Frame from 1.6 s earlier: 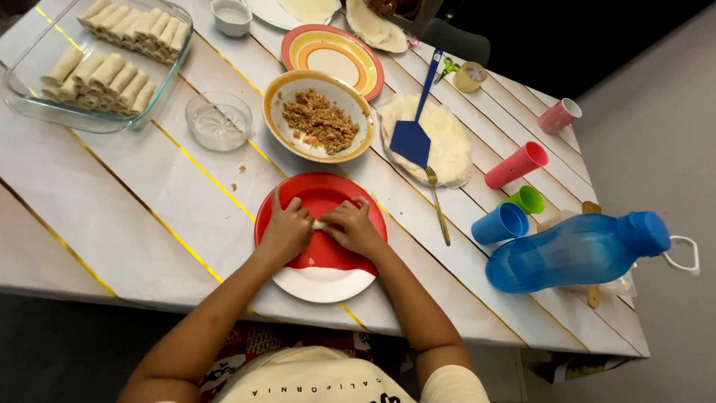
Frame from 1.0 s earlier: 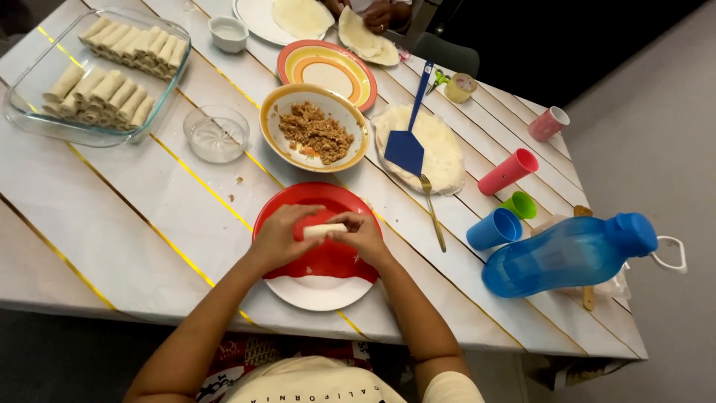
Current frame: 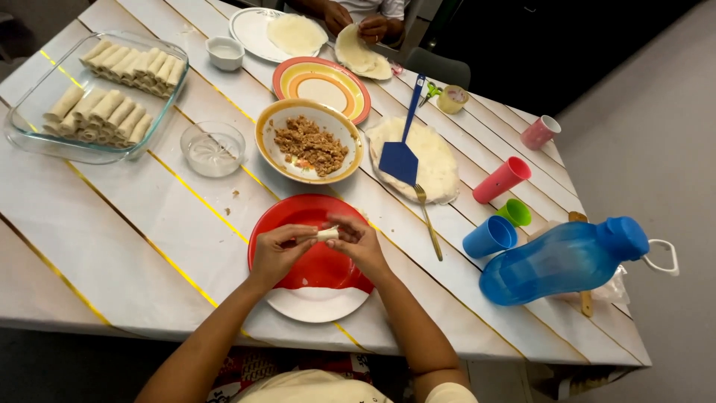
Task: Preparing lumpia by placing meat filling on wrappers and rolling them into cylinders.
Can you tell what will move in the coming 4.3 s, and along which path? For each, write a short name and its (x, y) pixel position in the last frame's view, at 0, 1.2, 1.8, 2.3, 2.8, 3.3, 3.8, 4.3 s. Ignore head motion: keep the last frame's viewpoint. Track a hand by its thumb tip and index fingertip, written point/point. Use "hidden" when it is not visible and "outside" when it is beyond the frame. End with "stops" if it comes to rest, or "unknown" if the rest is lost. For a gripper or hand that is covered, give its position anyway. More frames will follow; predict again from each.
rolled white lumpia: (322, 235) (181, 149) (176, 146) (170, 146) (162, 144) (187, 144) (163, 146) (159, 145)
left hand: (316, 242)/(318, 232) (184, 156)/(177, 147) (175, 153)/(173, 149) (175, 152)/(166, 144) (175, 152)/(158, 138) (176, 153)/(157, 138) (175, 154)/(156, 139) (170, 152)/(150, 137)
right hand: (324, 244)/(329, 215) (231, 150)/(230, 142) (216, 134)/(175, 130) (205, 145)/(165, 138) (191, 149)/(171, 162) (210, 148)/(221, 149) (175, 149)/(166, 132) (200, 145)/(165, 134)

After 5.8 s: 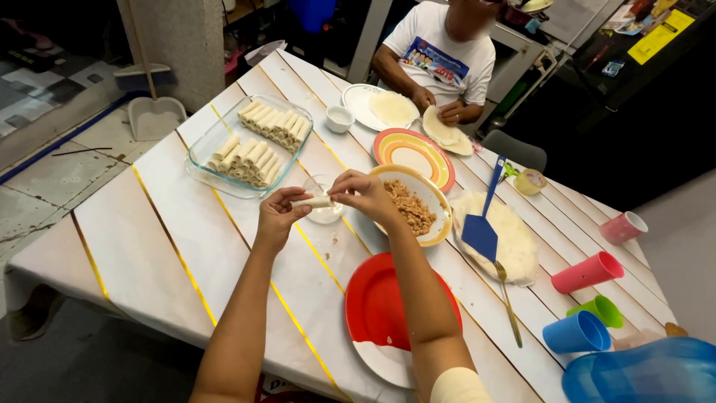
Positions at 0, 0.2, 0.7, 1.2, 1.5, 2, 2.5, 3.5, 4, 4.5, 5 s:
left hand: (314, 210)/(303, 191) (313, 208)/(301, 189) (314, 208)/(302, 188) (318, 211)/(303, 180) (322, 211)/(310, 186) (315, 205)/(304, 188) (313, 203)/(300, 181) (310, 202)/(290, 175) (312, 201)/(299, 178) (308, 201)/(302, 184) (304, 196)/(294, 184)
right hand: (330, 200)/(328, 194) (342, 192)/(333, 176) (339, 198)/(324, 190) (322, 207)/(313, 197) (323, 205)/(322, 203) (325, 209)/(311, 208) (332, 192)/(329, 180) (329, 201)/(302, 203) (310, 200)/(306, 194) (301, 199)/(306, 200) (334, 182)/(333, 171)

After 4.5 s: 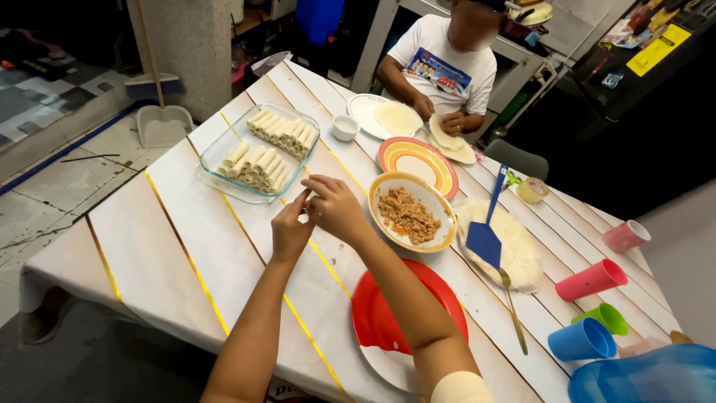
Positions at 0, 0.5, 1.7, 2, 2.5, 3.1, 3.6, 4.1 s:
right hand: (308, 204)/(313, 205) (341, 188)/(339, 177) (329, 196)/(324, 193) (329, 196)/(327, 190) (333, 191)/(332, 188) (341, 178)/(334, 173) (329, 189)/(327, 187) (331, 188)/(327, 183)

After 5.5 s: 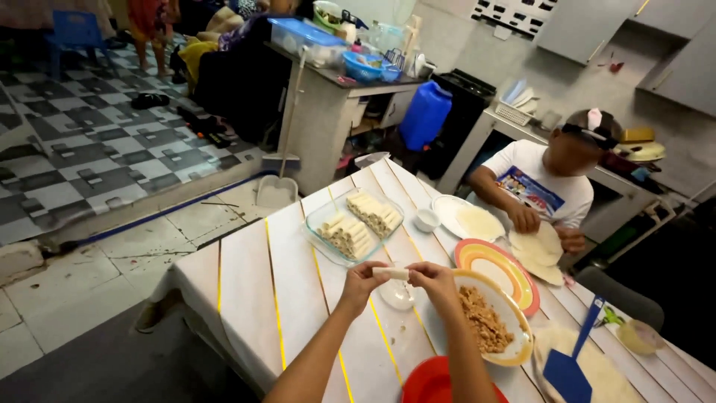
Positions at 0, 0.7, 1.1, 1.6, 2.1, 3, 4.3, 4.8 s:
rolled white lumpia: (392, 273) (389, 272) (389, 272) (383, 272) (388, 276) (409, 283) (406, 282) (393, 278)
left hand: (392, 276)/(387, 263) (392, 276)/(386, 263) (390, 276)/(384, 263) (378, 274)/(376, 264) (389, 282)/(384, 271) (402, 286)/(400, 277) (400, 285)/(397, 275) (398, 285)/(393, 266)
right hand: (407, 273)/(406, 267) (407, 272)/(407, 267) (407, 270)/(408, 266) (413, 270)/(415, 257) (401, 276)/(403, 265) (410, 288)/(415, 267) (402, 289)/(409, 263) (398, 287)/(396, 272)

